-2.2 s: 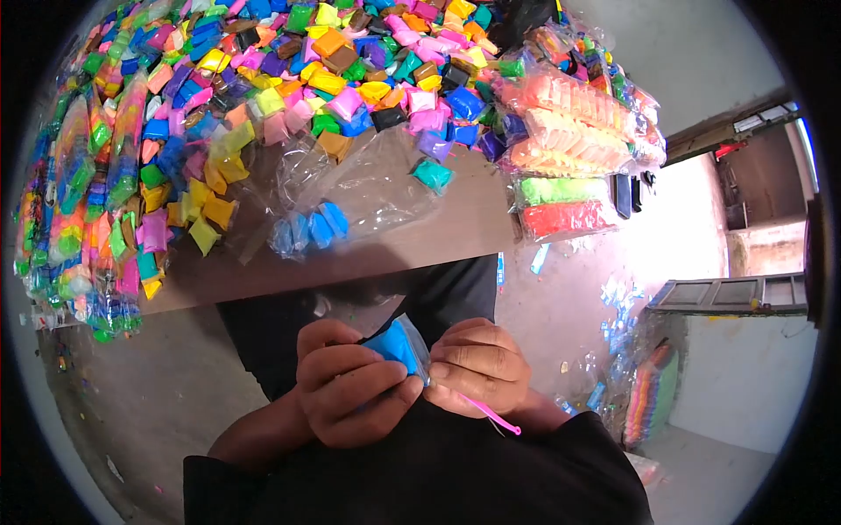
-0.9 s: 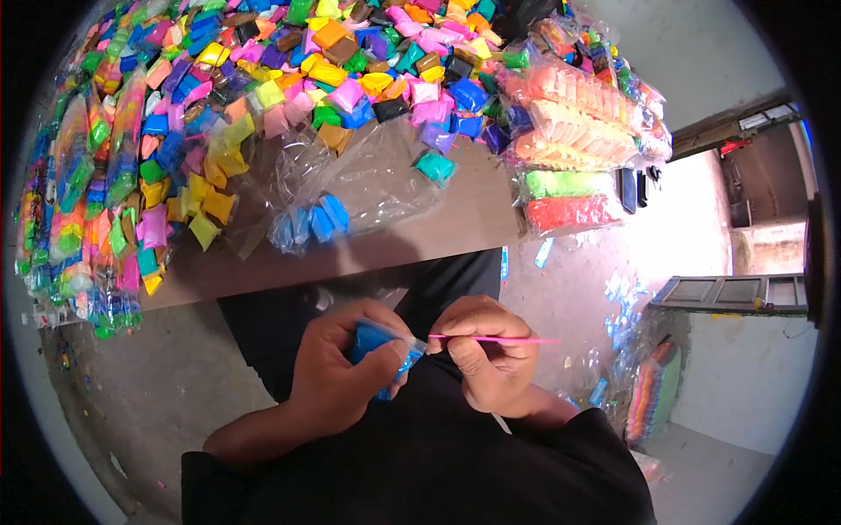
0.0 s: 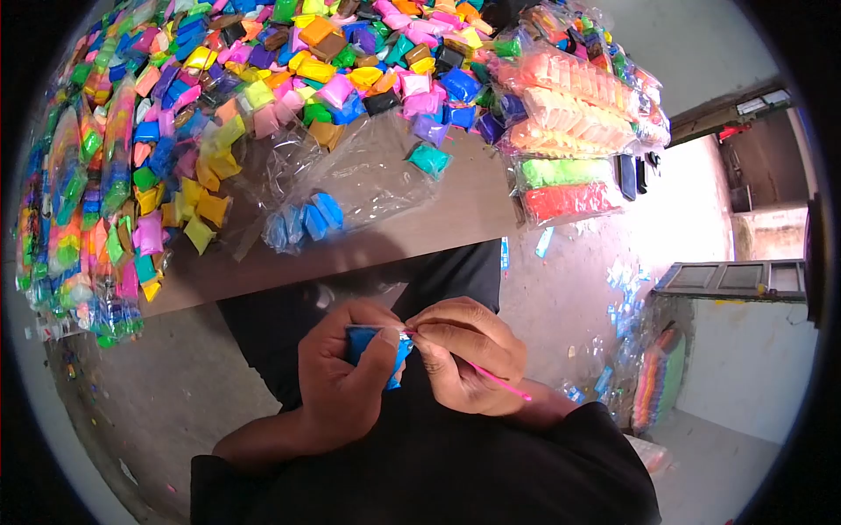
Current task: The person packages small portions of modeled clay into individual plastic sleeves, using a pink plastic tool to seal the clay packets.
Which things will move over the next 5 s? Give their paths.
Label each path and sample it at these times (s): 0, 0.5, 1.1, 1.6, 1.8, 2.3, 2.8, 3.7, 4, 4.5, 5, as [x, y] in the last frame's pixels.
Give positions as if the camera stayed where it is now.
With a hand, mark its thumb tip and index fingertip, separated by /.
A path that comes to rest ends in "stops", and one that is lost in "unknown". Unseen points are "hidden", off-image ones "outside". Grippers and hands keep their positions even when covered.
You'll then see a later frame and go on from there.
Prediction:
blue clay packet: [378, 353] [379, 347] [381, 351] [381, 347] [380, 344] [382, 345] [387, 347] [386, 349] [389, 346] [391, 344] [390, 339]
pink plastic clay knife: [473, 367] [473, 358] [471, 304] [465, 306] [462, 305] [446, 302] [455, 305] [452, 312] [460, 309] [468, 308] [467, 306]
left hand: [394, 334]/[397, 334] [390, 326]/[395, 328] [379, 327]/[388, 340] [379, 316]/[385, 329] [386, 330]/[386, 332] [392, 338]/[395, 339] [392, 330]/[394, 338] unknown
right hand: [415, 338]/[421, 328] [419, 327]/[424, 320] [427, 325]/[422, 316] [420, 330]/[415, 317] [419, 329]/[414, 322] [426, 323]/[411, 320] [426, 329]/[415, 321] [433, 336]/[420, 340] [434, 339]/[420, 342] [441, 341]/[427, 343] [431, 338]/[424, 333]

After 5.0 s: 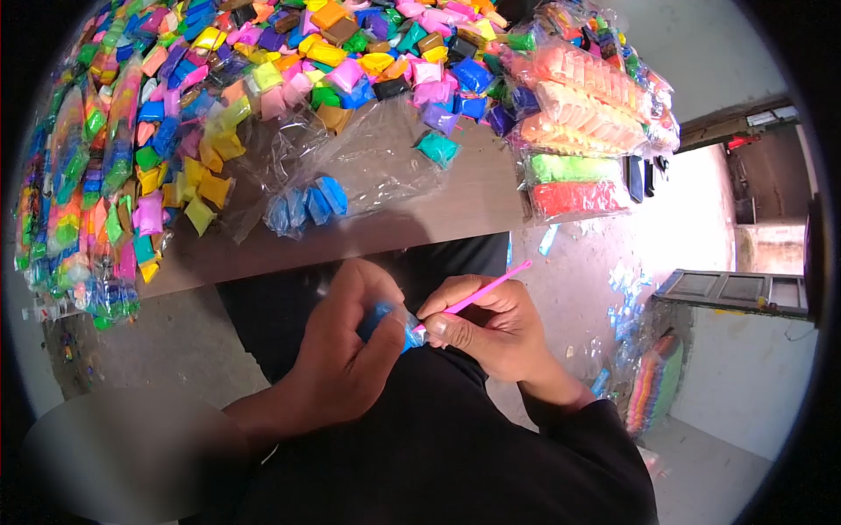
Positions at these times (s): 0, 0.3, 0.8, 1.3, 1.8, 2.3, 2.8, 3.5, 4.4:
blue clay packet: [392, 328] [385, 328] [375, 316] [378, 316] [387, 327] [382, 322] [380, 319] [377, 315] [368, 283]
pink plastic clay knife: [473, 297] [468, 302] [444, 294] [451, 320] [461, 318] [461, 318] [454, 317] [466, 289] [437, 314]
left hand: [396, 315]/[391, 302] [394, 319]/[384, 305] [378, 309]/[375, 295] [385, 313]/[384, 297] [391, 321]/[390, 304] [392, 316]/[388, 298] [391, 318]/[386, 298] [380, 304]/[370, 290] [370, 289]/[367, 276]
right hand: [434, 328]/[427, 323] [431, 331]/[422, 328] [419, 325]/[403, 333] [400, 345]/[404, 334] [410, 356]/[416, 341] [406, 350]/[409, 335] [403, 348]/[408, 336] [422, 320]/[425, 315] [396, 299]/[397, 294]

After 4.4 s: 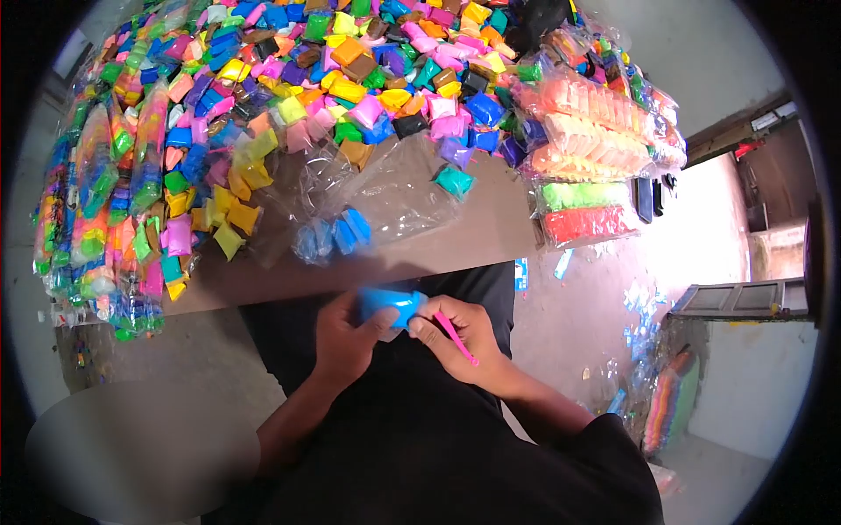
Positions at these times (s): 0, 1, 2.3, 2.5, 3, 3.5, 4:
blue clay packet: [392, 308] [408, 337] [401, 361] [402, 361] [386, 380] [390, 388] [392, 393]
pink plastic clay knife: [455, 336] [479, 336] [488, 361] [476, 356] [436, 387] [432, 394] [438, 394]
left hand: [393, 313]/[390, 302] [420, 337]/[413, 315] [425, 366]/[421, 352] [422, 366]/[417, 354] [412, 391]/[409, 378] [412, 404]/[405, 388] [411, 407]/[405, 395]
right hand: [418, 323]/[418, 318] [433, 335]/[427, 312] [429, 377]/[455, 358] [430, 372]/[447, 357] [418, 394]/[409, 380] [426, 387]/[411, 372] [422, 393]/[411, 379]

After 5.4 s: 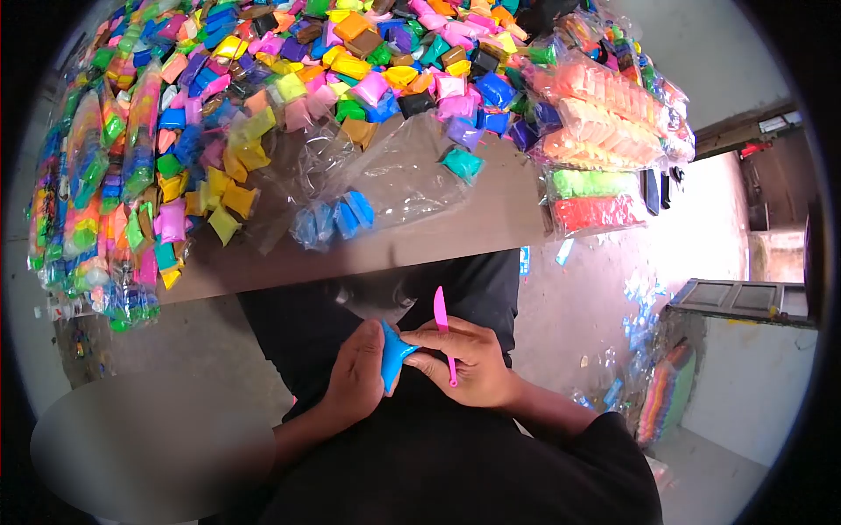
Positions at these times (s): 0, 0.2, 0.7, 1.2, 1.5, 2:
blue clay packet: [394, 356] [395, 353] [432, 359] [423, 329] [422, 319] [400, 298]
pink plastic clay knife: [447, 336] [449, 335] [462, 311] [481, 300] [477, 293] [457, 306]
left hand: [373, 325]/[398, 343] [375, 324]/[399, 336] [401, 347]/[408, 332] [362, 326]/[373, 320] [399, 336]/[399, 327] [382, 321]/[382, 317]
right hand: [410, 362]/[405, 334] [412, 355]/[407, 335] [434, 332]/[427, 327] [445, 309]/[442, 306] [441, 301]/[440, 295] [417, 324]/[420, 300]

